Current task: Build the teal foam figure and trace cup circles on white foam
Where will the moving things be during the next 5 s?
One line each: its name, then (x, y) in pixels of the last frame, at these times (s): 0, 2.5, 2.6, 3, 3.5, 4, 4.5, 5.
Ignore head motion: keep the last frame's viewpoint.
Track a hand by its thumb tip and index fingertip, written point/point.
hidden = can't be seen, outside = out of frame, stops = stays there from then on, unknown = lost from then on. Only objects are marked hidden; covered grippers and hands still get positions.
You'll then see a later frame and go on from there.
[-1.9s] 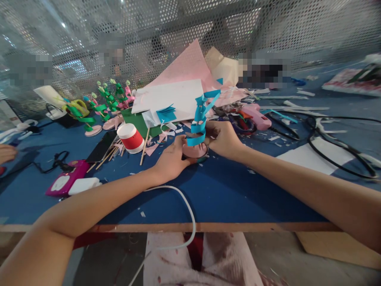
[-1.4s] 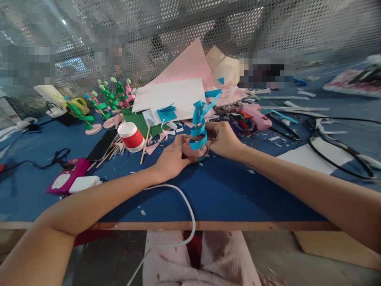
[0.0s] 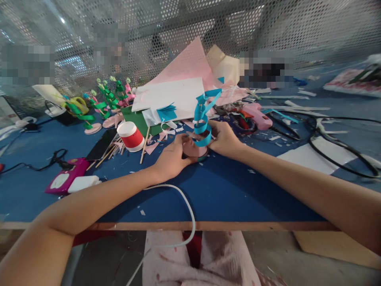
left hand: (196, 160)/(190, 138) (195, 158)/(186, 129) stops

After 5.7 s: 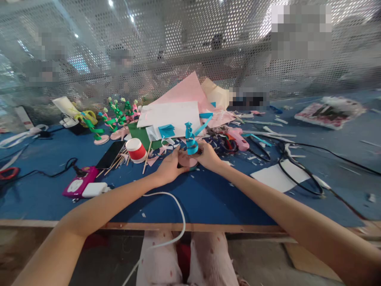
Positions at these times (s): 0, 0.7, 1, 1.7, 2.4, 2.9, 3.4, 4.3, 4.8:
teal foam spiral figure on pink base: (190, 146) (201, 141) (201, 138) (200, 138) (199, 138) (201, 136) (203, 135) (197, 139) (194, 142)
left hand: (190, 170)/(182, 146) (193, 166)/(179, 139) (191, 166)/(176, 135) (190, 163)/(174, 134) (191, 164)/(177, 136) (169, 154)/(181, 143) (173, 159)/(190, 155) (193, 172)/(178, 134) (194, 172)/(180, 136)
right hand: (187, 154)/(188, 154) (190, 147)/(198, 147) (192, 143)/(196, 144) (194, 142)/(197, 143) (194, 142)/(194, 144) (195, 141)/(197, 142) (196, 139)/(199, 141) (192, 145)/(191, 144) (188, 150)/(190, 148)

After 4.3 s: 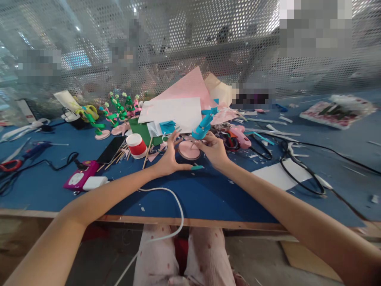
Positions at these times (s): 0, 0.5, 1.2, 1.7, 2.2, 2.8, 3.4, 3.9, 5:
teal foam spiral figure on pink base: (198, 135) (195, 138) (184, 128) (184, 129) (186, 130) (184, 130) (194, 123) (195, 120) (191, 123)
large white foam sheet: (173, 112) (173, 112) (173, 112) (173, 112) (173, 112) (173, 112) (171, 112) (183, 105) (186, 109)
small teal foam piece: (167, 127) (167, 127) (167, 127) (167, 127) (167, 127) (167, 127) (167, 127) (180, 119) (180, 130)
left hand: (193, 168)/(179, 130) (194, 168)/(181, 133) (191, 156)/(178, 132) (192, 157)/(178, 132) (191, 157)/(179, 134) (192, 158)/(180, 135) (161, 132)/(142, 129) (177, 126)/(159, 123) (148, 121)/(145, 118)
right hand: (192, 141)/(192, 140) (189, 146)/(190, 145) (213, 127)/(197, 138) (207, 128)/(192, 141) (206, 128)/(191, 141) (194, 148)/(192, 145) (202, 142)/(195, 136) (205, 138)/(198, 133) (203, 140)/(196, 135)

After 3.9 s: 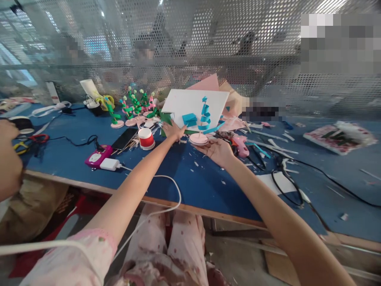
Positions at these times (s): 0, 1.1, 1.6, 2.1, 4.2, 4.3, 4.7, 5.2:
teal foam spiral figure on pink base: (203, 123) (198, 126) (197, 129) (205, 124) (202, 125) (200, 124) (198, 124) (202, 127)
small teal foam piece: (189, 120) (198, 133) stops
bunch of pale pink foam scraps: hidden hidden (169, 100) hidden (204, 116) stops
left hand: (185, 126)/(169, 120) (159, 117)/(158, 114) (158, 88)/(166, 94) unknown
right hand: (209, 141)/(204, 136) (207, 142)/(201, 137) (208, 141)/(203, 135) (214, 140)/(213, 134) (207, 140)/(206, 136) (206, 141)/(204, 136) (203, 142)/(202, 139) (206, 143)/(205, 140)

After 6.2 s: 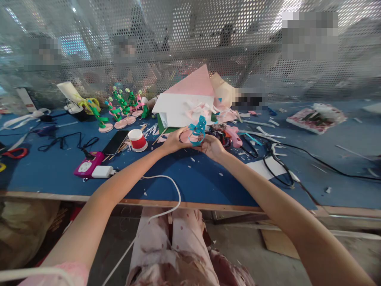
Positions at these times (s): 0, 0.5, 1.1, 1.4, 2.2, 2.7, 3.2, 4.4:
teal foam spiral figure on pink base: (197, 133) (193, 153) (190, 151) (201, 134) (203, 133) (202, 132) (201, 132) (196, 133)
left hand: (194, 146)/(191, 128) (193, 151)/(194, 135) (195, 151)/(194, 135) (196, 155)/(194, 132) (195, 154)/(194, 132) (195, 155)/(194, 136) stops
right hand: (198, 138)/(198, 134) (194, 145)/(192, 136) (189, 155)/(190, 150) (199, 135)/(202, 135) (194, 136)/(200, 132) (194, 136)/(198, 131) (193, 137)/(200, 131) (188, 141)/(197, 132)

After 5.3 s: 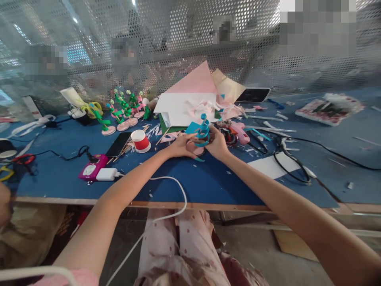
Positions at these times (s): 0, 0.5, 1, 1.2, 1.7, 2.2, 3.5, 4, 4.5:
teal foam spiral figure on pink base: (201, 135) (200, 135) (197, 135) (197, 135) (198, 135) (198, 134) (196, 135) (189, 132) (189, 131)
left hand: (197, 159)/(201, 135) (196, 149)/(196, 130) (197, 140)/(193, 124) (196, 138)/(194, 124) (195, 134)/(188, 121) (200, 140)/(195, 129) (197, 142)/(195, 131) (192, 139)/(188, 127) (192, 139)/(187, 130)
right hand: (194, 144)/(200, 131) (196, 142)/(202, 132) (192, 144)/(201, 134) (192, 143)/(201, 134) (193, 142)/(202, 136) (194, 145)/(201, 131) (192, 146)/(196, 133) (227, 125)/(254, 118) (226, 130)/(238, 131)

